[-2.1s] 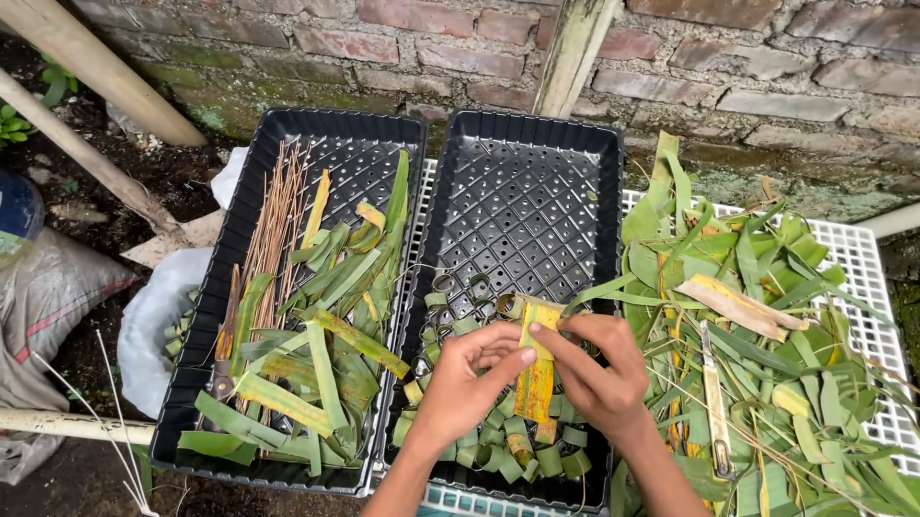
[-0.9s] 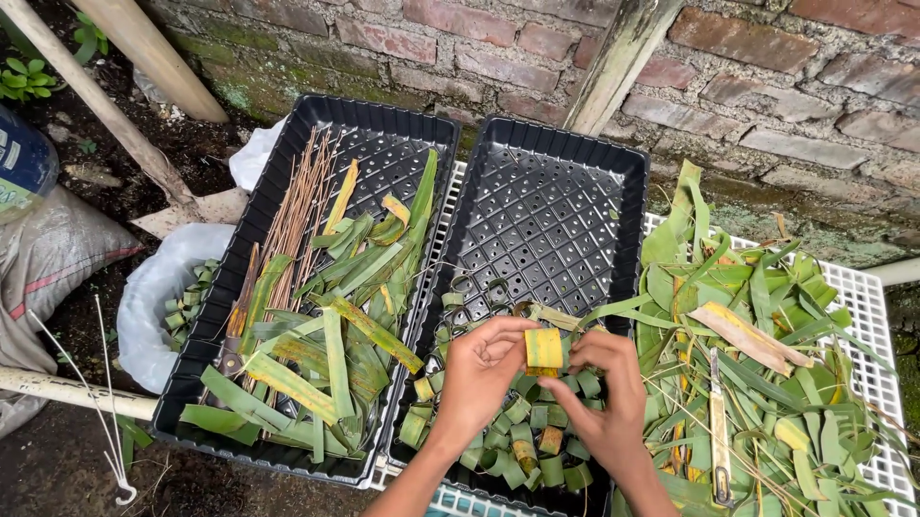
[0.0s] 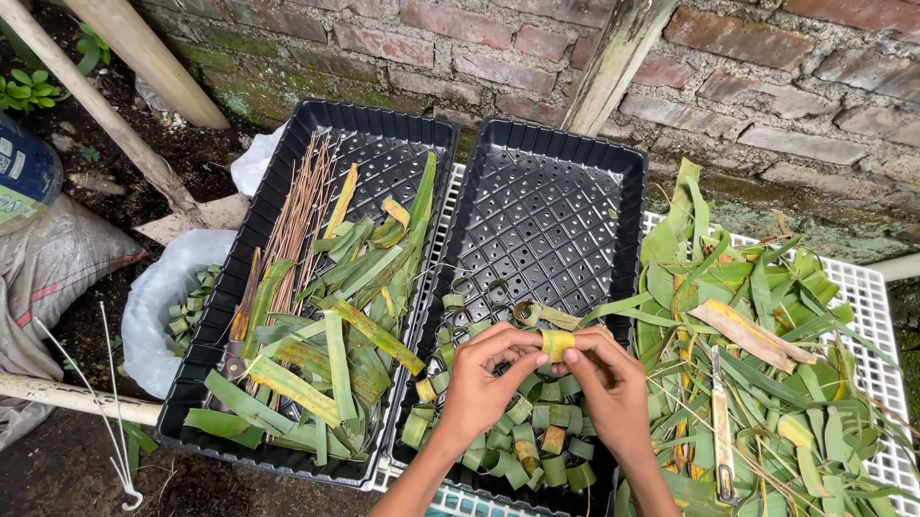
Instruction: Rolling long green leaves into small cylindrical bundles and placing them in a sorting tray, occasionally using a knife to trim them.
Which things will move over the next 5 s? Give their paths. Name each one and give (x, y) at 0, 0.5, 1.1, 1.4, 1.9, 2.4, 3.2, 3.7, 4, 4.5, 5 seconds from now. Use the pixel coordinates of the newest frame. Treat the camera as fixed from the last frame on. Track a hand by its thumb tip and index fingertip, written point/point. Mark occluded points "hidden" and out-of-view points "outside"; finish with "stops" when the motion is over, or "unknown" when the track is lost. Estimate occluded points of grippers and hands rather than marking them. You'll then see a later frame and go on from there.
yellow leaf strip: (558, 345) (548, 335) (541, 333) (554, 334) (513, 318) (553, 334) (553, 320) (558, 318) (562, 319) (561, 320) (560, 346)
thin wooden stick: hidden hidden hidden hidden (667, 383) (756, 452) (781, 471) (739, 433) (741, 430) (738, 433) (727, 443)
left hand: (542, 362)/(547, 348) (541, 358)/(538, 346) (537, 346)/(541, 338) (550, 352)/(552, 342) (514, 330)/(515, 321) (553, 345)/(555, 341) (553, 332)/(552, 326) (560, 333)/(560, 320) (563, 336)/(561, 318) (557, 343)/(560, 334) (546, 347)/(559, 344)
right hand: (565, 355)/(555, 351) (553, 352)/(548, 355) (559, 354)/(556, 350) (568, 354)/(570, 352) (755, 350)/(761, 354) (626, 357)/(631, 349) (605, 344)/(610, 342) (590, 347)/(586, 346) (589, 349)/(586, 344) (573, 357)/(573, 351) (582, 366)/(576, 361)

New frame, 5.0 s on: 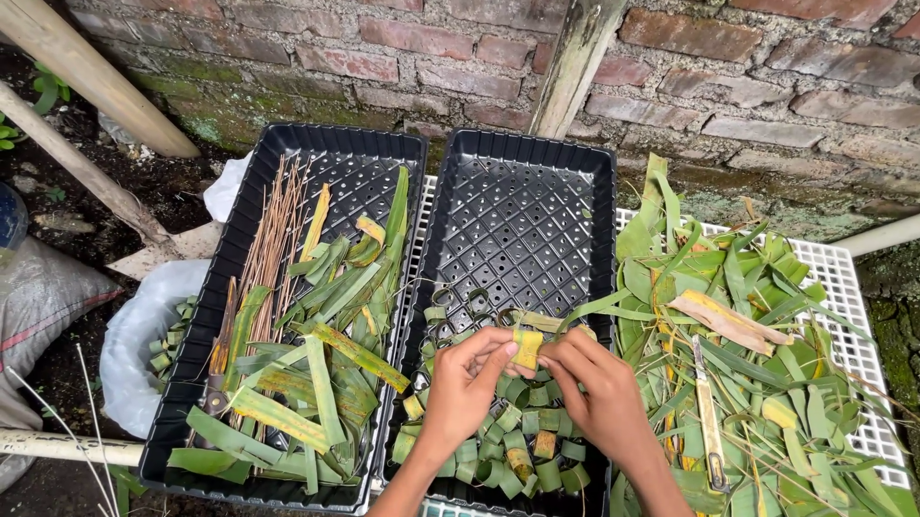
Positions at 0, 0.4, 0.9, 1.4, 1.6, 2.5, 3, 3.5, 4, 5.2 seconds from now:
yellow leaf strip: (526, 348) (521, 360) (520, 365) (520, 360) (528, 353) (531, 346) (512, 337) (522, 348) (511, 350) (478, 358)
thin wooden stick: (687, 428) (675, 444) (676, 448) (675, 447) (679, 439) (684, 423) (722, 405) (729, 419) (729, 419) hidden
narrow speckled yellow-green leaf strip: (361, 355) (361, 355) (361, 355) (361, 355) (361, 355) (361, 355) (361, 355) (361, 355) (361, 355) (317, 344)
left hand: (514, 350)/(526, 346) (507, 356)/(522, 358) (504, 359)/(521, 363) (508, 353)/(525, 356) (513, 354)/(531, 350) (529, 364)/(528, 361) (503, 347)/(513, 346) (512, 349)/(523, 342) (503, 364)/(508, 347) (281, 411)/(259, 382)
right hand: (549, 366)/(543, 361) (543, 377)/(539, 380) (536, 383)/(535, 389) (540, 375)/(535, 380) (545, 372)/(542, 373) (544, 367)/(544, 374) (608, 347)/(610, 337) (537, 377)/(536, 364) (521, 364)/(518, 366) (322, 371)/(327, 345)

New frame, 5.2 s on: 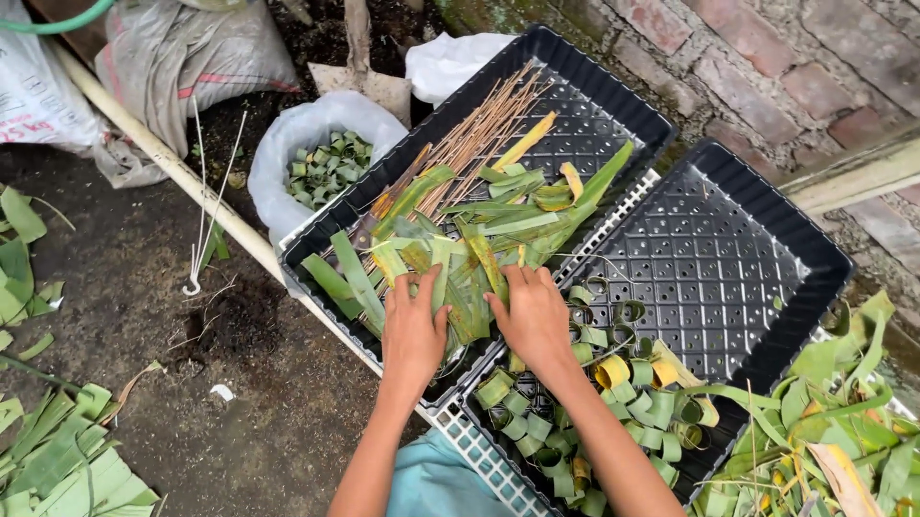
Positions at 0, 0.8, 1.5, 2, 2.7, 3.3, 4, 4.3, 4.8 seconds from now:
green leaf strip: hidden (530, 306) (688, 422) (707, 456) (693, 432) (706, 427) (716, 434) (698, 406) (697, 399)
narrow speckled yellow-green leaf strip: (487, 264) (507, 261) stops
left hand: (442, 306)/(438, 269) (539, 320)/(533, 303) (652, 427)/(673, 412) (691, 447)/(705, 437) (669, 412)/(690, 405) (686, 422)/(719, 411) (703, 445)/(709, 441) (689, 412)/(694, 408) (691, 404)/(698, 393)
right hand: (491, 296)/(505, 275) (564, 326)/(554, 318) (752, 427)/(768, 416) (712, 471)/(728, 453) (697, 452)/(712, 423) (688, 449)/(710, 445) (717, 442)/(706, 455) (788, 429)/(829, 426) (804, 427)/(808, 426)

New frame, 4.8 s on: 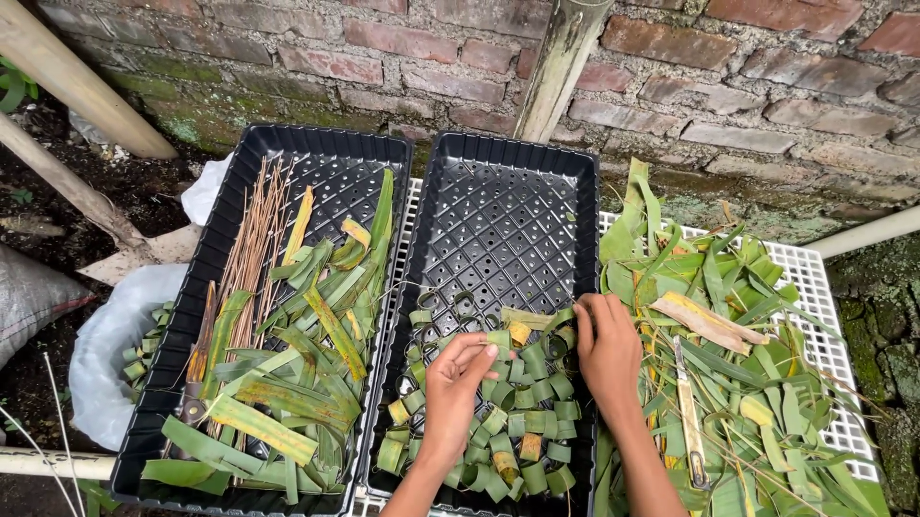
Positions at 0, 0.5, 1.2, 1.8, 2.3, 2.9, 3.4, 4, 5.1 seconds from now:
green leaf strip: (497, 345) (496, 334) (481, 337) (496, 349) (495, 372) (506, 365) (510, 355) (514, 368) (474, 340)
left hand: (494, 352)/(497, 339) (496, 349)/(493, 334) (477, 359)/(471, 346) (481, 361)/(486, 347) (476, 365)/(486, 370) (487, 374)/(492, 371) (492, 377)/(499, 364) (491, 381)/(492, 377) (464, 349)/(469, 350)
right hand: (578, 310)/(581, 307) (523, 364)/(514, 353) (495, 373)/(494, 366) (508, 372)/(503, 373) (502, 386)/(499, 392) (507, 381)/(509, 384) (510, 374)/(508, 381) (530, 369)/(529, 376) (647, 358)/(644, 336)

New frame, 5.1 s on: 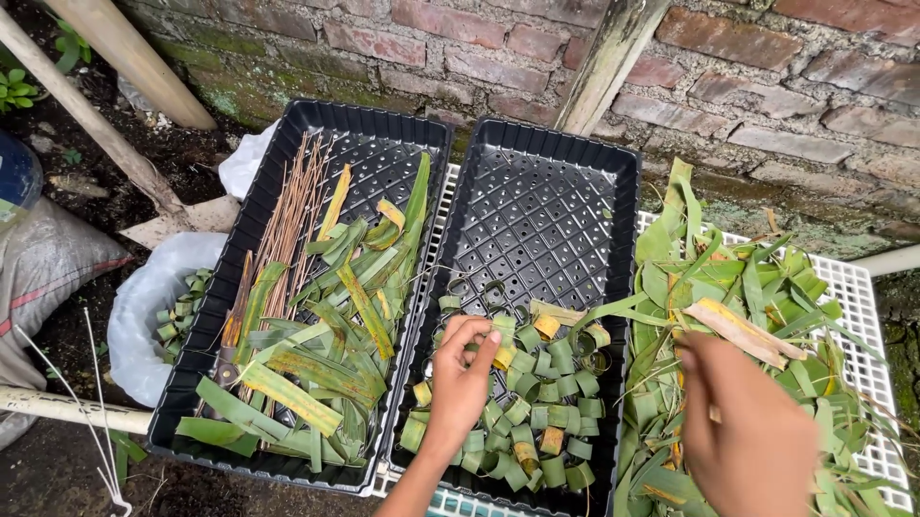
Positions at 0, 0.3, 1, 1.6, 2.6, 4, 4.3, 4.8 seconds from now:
green leaf strip: (502, 330) (509, 322) (532, 331) (531, 311) (531, 311) hidden hidden hidden
wide brown-streaked leaf strip: (292, 399) (292, 399) (292, 399) (292, 399) (292, 399) (478, 343) (503, 346) (479, 369)
left hand: (497, 338)/(502, 339) (505, 333)/(506, 327) (521, 336)/(524, 336) (473, 329)/(481, 319) (263, 418)/(239, 400) (442, 376)/(442, 353) (471, 378)/(470, 354) (471, 350)/(464, 333)
right hand: (693, 361)/(691, 338) (600, 363)/(601, 357) (540, 344)/(542, 341) (531, 333)/(537, 337) (298, 392)/(303, 380) (467, 305)/(463, 310) (514, 306)/(510, 310) (482, 326)/(479, 328)

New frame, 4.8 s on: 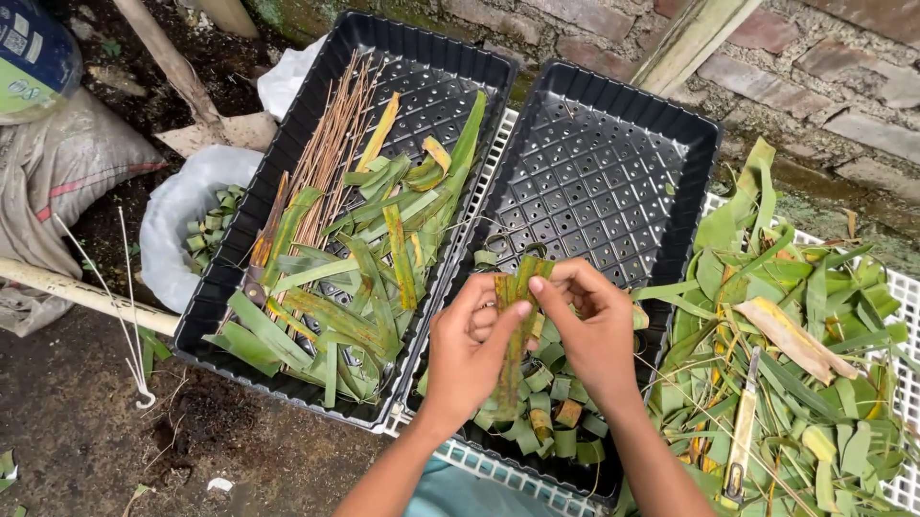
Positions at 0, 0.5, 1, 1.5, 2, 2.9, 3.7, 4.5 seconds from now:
wide brown-streaked leaf strip: (516, 330) (511, 318) (533, 328) (569, 332) (563, 341) (589, 324) (583, 325) (552, 294)
left hand: (525, 312)/(520, 292) (422, 275)/(408, 262) (518, 323)/(529, 318) (565, 341)/(571, 330) (559, 330)/(577, 316) (567, 332)/(586, 295) (581, 333)/(581, 324) (554, 307)/(551, 299)
right hand: (537, 288)/(534, 289) (535, 278)/(540, 296) (554, 313)/(540, 298) (593, 345)/(581, 322) (589, 346)/(591, 320) (595, 347)/(598, 343) (596, 328)/(593, 329) (621, 350)/(652, 340)

